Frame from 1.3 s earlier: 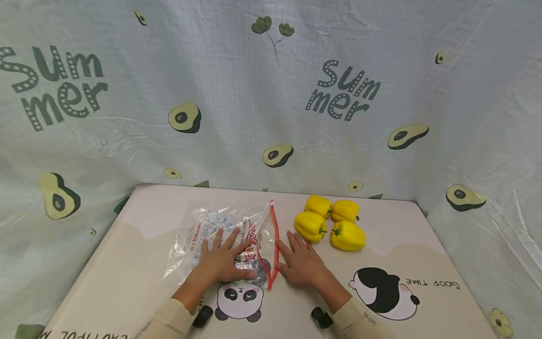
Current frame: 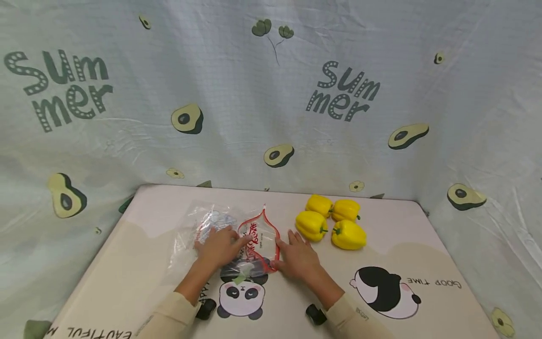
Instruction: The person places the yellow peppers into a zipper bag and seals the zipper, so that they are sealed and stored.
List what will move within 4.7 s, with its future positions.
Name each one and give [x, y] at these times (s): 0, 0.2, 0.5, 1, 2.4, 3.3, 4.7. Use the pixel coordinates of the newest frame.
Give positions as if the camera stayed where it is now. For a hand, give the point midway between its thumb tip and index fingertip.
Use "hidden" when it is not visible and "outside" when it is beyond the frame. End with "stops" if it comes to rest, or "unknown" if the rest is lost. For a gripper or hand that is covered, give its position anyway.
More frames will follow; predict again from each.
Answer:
right hand: [270, 251] [270, 251] [270, 251] [270, 252] [268, 250] [284, 227] [312, 220]

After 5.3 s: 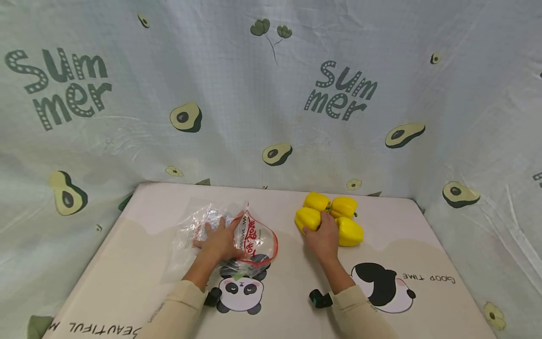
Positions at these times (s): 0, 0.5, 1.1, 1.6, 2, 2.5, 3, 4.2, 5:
yellow bell pepper: [308, 220] [308, 220] [302, 221] [295, 225] [289, 228] [284, 231] [278, 235] [257, 242] [254, 235]
right hand: [310, 219] [309, 219] [304, 221] [297, 224] [292, 228] [287, 230] [281, 233] [258, 242] [253, 236]

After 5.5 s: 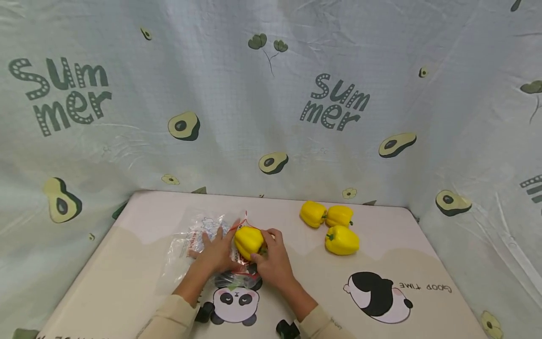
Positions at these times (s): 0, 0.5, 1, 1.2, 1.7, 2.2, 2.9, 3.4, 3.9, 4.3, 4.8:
yellow bell pepper: [249, 242] [249, 241] [248, 241] [246, 240] [244, 240] [241, 239] [235, 234] [235, 233] [234, 231] [235, 228] [235, 225]
right hand: [252, 242] [250, 240] [248, 241] [248, 238] [246, 239] [244, 238] [240, 237] [238, 235] [237, 232] [237, 230] [243, 229]

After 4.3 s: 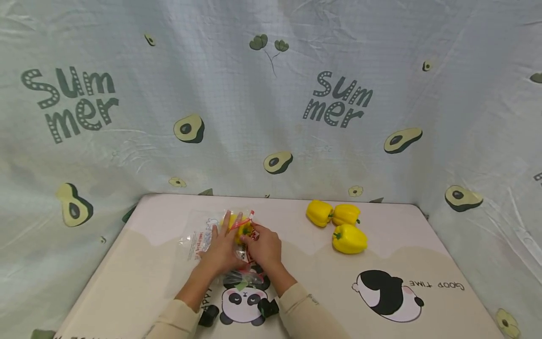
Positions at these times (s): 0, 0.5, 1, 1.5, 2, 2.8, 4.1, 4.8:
yellow bell pepper: [350, 239] [350, 239] [350, 239] [350, 239] [350, 239] [350, 239] [340, 232] [319, 240]
right hand: [244, 230] [249, 230] [265, 229] [289, 225] [312, 222] [355, 220] [343, 235] [321, 242]

